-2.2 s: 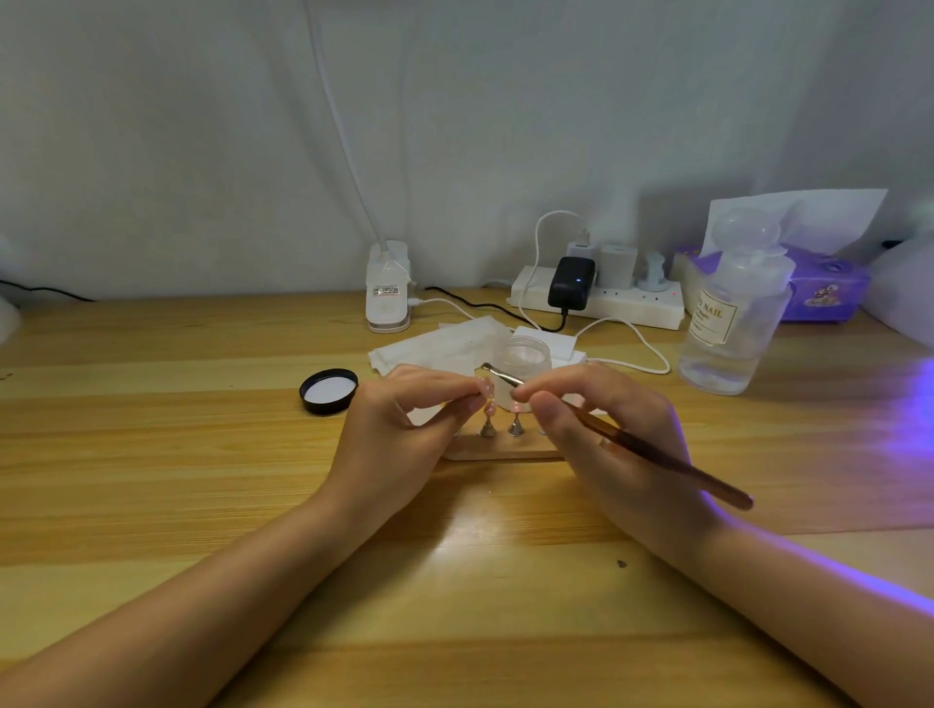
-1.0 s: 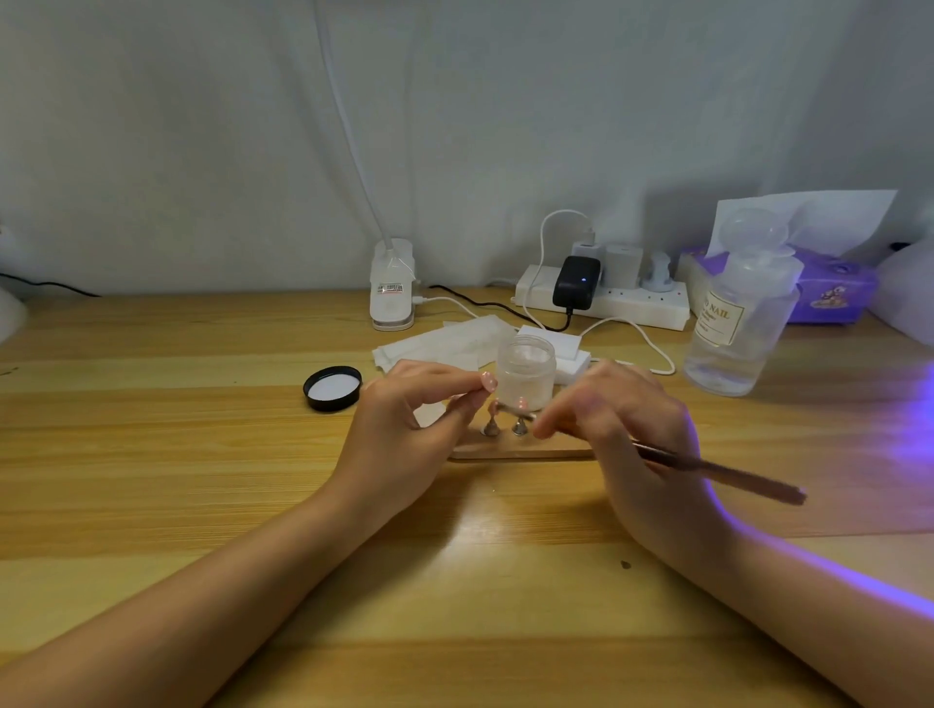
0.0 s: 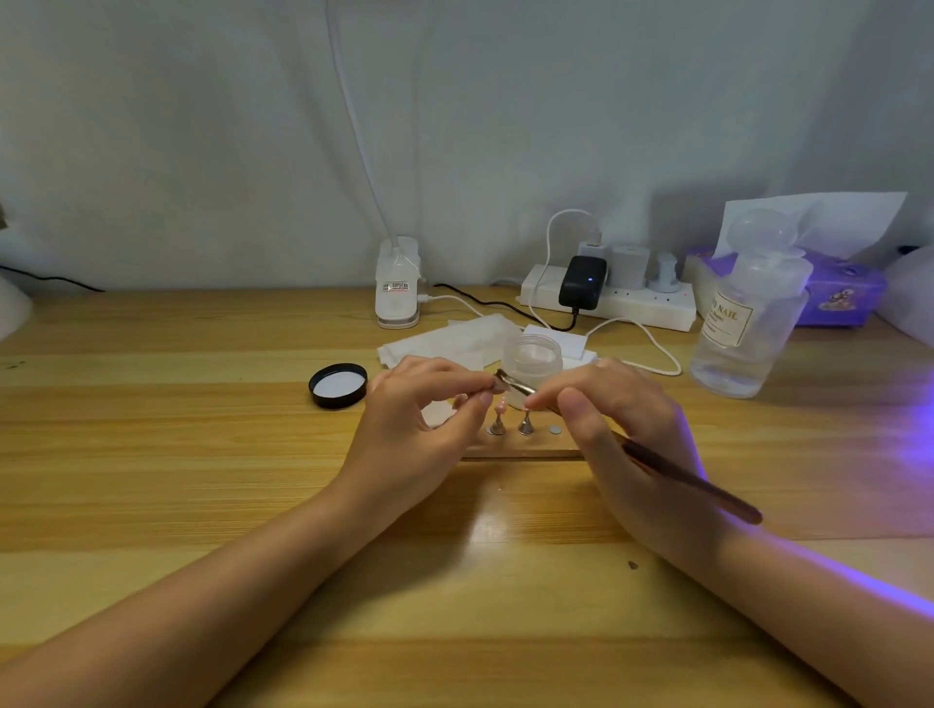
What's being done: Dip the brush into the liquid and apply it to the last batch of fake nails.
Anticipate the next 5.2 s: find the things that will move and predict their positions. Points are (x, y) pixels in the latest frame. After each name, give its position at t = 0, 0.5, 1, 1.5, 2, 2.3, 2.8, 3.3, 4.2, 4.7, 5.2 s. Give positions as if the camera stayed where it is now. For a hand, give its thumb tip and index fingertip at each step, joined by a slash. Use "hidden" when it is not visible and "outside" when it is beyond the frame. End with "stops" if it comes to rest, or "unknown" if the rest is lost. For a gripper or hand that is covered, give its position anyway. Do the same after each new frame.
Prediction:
brown-handled nail brush: (629, 445) (668, 451) (651, 452) (633, 448) (659, 451) (634, 445) (657, 449) (674, 445) (668, 442) (657, 425) (650, 471)
right hand: (567, 379)/(520, 401) (607, 372)/(555, 420) (589, 375)/(538, 408) (574, 377)/(524, 406) (597, 374)/(544, 430) (577, 368)/(527, 399) (606, 370)/(547, 420) (635, 370)/(563, 417) (623, 367)/(555, 407) (610, 351)/(564, 343) (589, 383)/(528, 431)

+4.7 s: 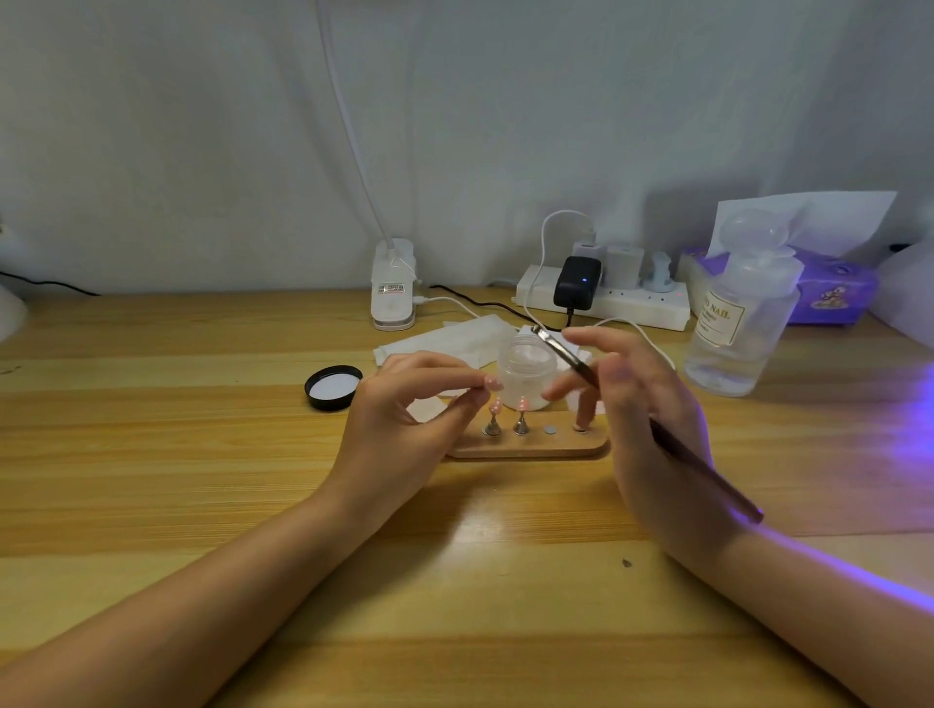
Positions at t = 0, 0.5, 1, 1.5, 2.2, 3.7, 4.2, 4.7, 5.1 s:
brown-handled nail brush: (648, 423) (642, 469) (662, 463) (643, 444) (644, 468) (641, 415) (624, 429) (651, 411) (658, 413)
pink fake nail on small metal stand: (480, 387) (481, 393) (480, 393) (477, 394) (476, 394) (551, 395) (551, 417) stops
left hand: (493, 395)/(502, 372) (498, 395)/(501, 371) (499, 395)/(505, 376) (504, 401)/(508, 381) (499, 398)/(504, 378) (529, 416)/(514, 355) (530, 434)/(514, 368) (542, 415)/(530, 398) (545, 415)/(544, 412)
right hand: (601, 350)/(556, 343) (581, 382)/(522, 431) (589, 375)/(540, 442) (586, 368)/(537, 414) (568, 379)/(525, 429) (545, 383)/(562, 362) (536, 410)/(551, 392) (571, 367)/(580, 355) (576, 360)/(584, 355)

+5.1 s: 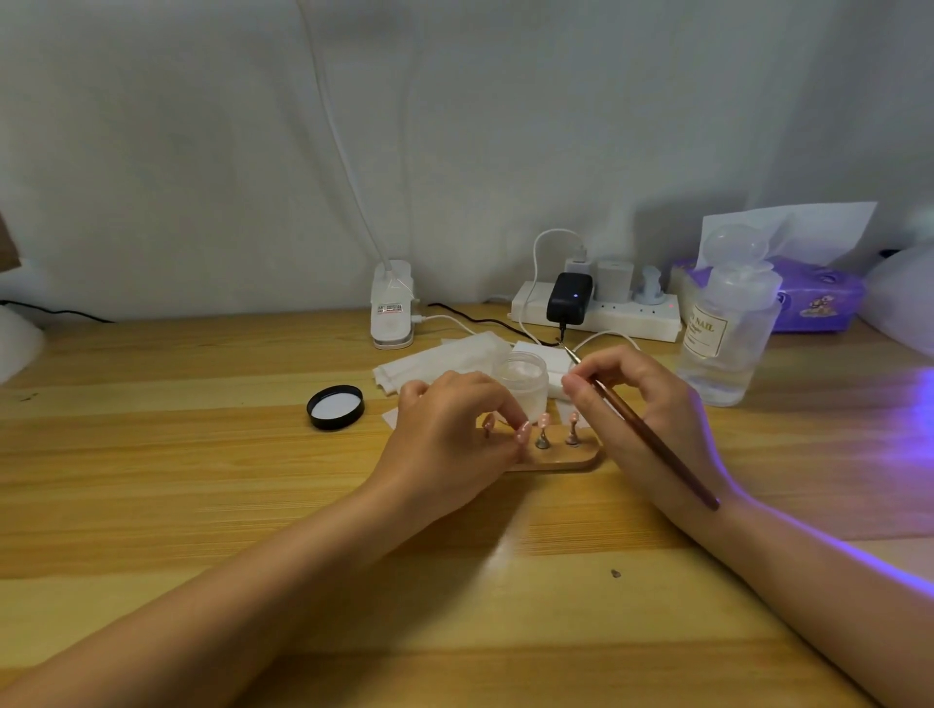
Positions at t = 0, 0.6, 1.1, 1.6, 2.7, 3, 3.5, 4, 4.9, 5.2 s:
brown-handled nail brush: (641, 426) (671, 393) (570, 308) (533, 313) (645, 416) (617, 446) (641, 449) (630, 449) (609, 450) (626, 454)
pink fake nail on small metal stand: (520, 432) (479, 411) (476, 410) (473, 408) (474, 406) (476, 410) (474, 410) stops
left hand: (535, 430)/(533, 428) (493, 414)/(502, 381) (490, 410)/(499, 384) (489, 409)/(497, 386) (480, 408)/(494, 378) (483, 411)/(497, 381) stops
right hand: (562, 377)/(569, 372) (610, 346)/(579, 348) (499, 309)/(539, 328) (479, 332)/(516, 346) (588, 349)/(548, 368) (559, 380)/(514, 397) (584, 377)/(532, 419) (575, 375)/(527, 410) (556, 382)/(513, 407) (569, 380)/(519, 419)

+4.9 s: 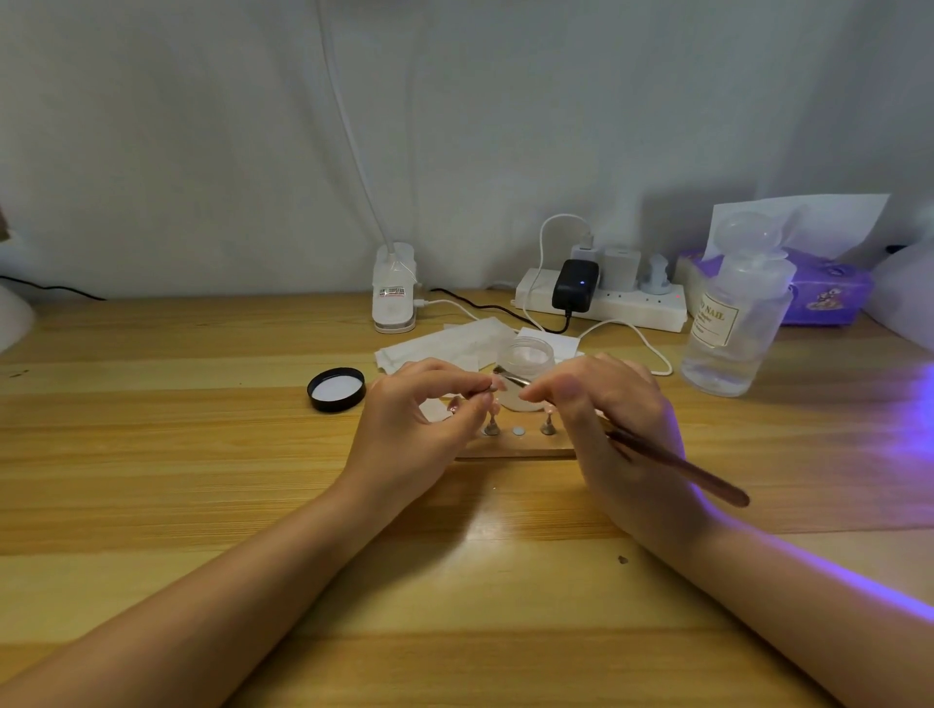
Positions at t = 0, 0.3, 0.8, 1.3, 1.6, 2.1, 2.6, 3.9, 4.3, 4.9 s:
brown-handled nail brush: (622, 435) (640, 438) (616, 432) (634, 425) (628, 431) (637, 432) (626, 434) (627, 431) (630, 430) (640, 449)
right hand: (570, 364)/(522, 391) (584, 362)/(529, 402) (563, 365)/(518, 390) (573, 362)/(532, 402) (567, 363)/(526, 395) (581, 357)/(538, 378) (576, 362)/(526, 385) (574, 362)/(524, 396) (577, 361)/(528, 392) (573, 375)/(525, 424)

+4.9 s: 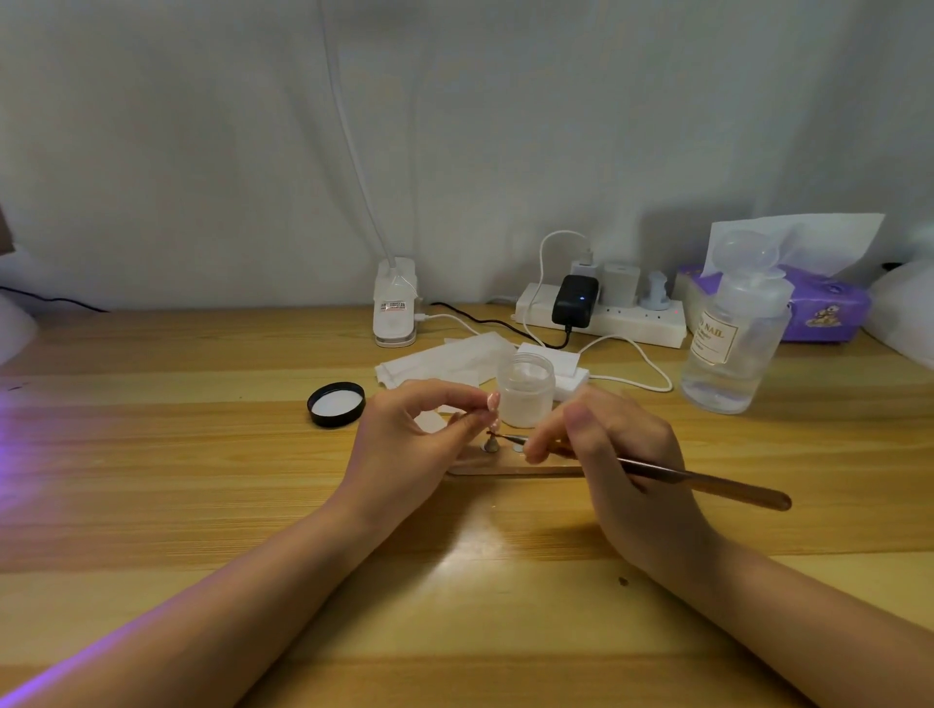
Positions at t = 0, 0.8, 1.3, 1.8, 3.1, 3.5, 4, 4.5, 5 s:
brown-handled nail brush: (641, 469) (643, 462) (646, 460) (649, 446) (634, 455) (626, 456) (615, 453) (644, 451) (640, 453)
left hand: (501, 409)/(507, 396) (494, 410)/(502, 393) (493, 410)/(499, 393) (492, 404)/(499, 374) (487, 404)/(506, 389) (486, 402)/(507, 388) (484, 403)/(507, 391) (484, 401)/(505, 387) (488, 402)/(501, 377)
right hand: (573, 394)/(525, 443) (576, 392)/(533, 442) (582, 388)/(530, 424) (586, 368)/(550, 381) (581, 381)/(535, 421) (570, 381)/(528, 421) (561, 385)/(521, 420) (591, 378)/(540, 433) (583, 381)/(537, 423)

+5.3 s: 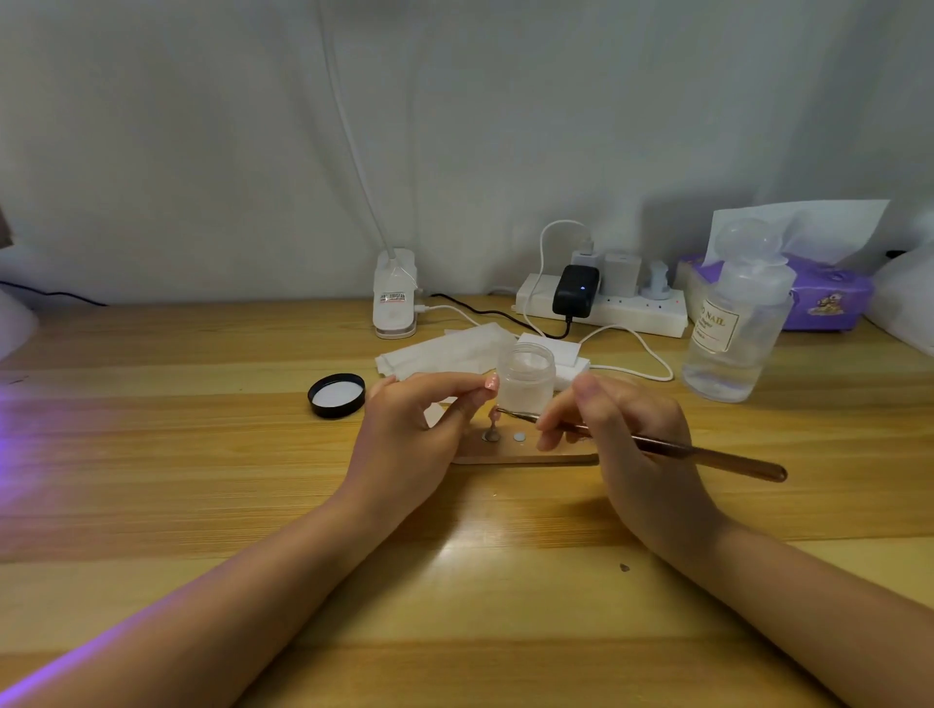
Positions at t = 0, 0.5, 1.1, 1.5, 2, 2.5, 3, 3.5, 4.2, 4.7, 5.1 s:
brown-handled nail brush: (642, 442) (635, 434) (619, 442) (614, 442) (633, 442) (642, 439) (631, 438) (632, 433) (633, 448) (627, 449) (619, 457)
right hand: (577, 374)/(534, 423) (573, 372)/(531, 406) (557, 376)/(522, 417) (554, 377)/(519, 415) (576, 371)/(533, 424) (590, 368)/(540, 419) (579, 370)/(532, 407) (587, 370)/(534, 400) (571, 376)/(530, 416) (568, 382)/(525, 426) (557, 387)/(518, 428)

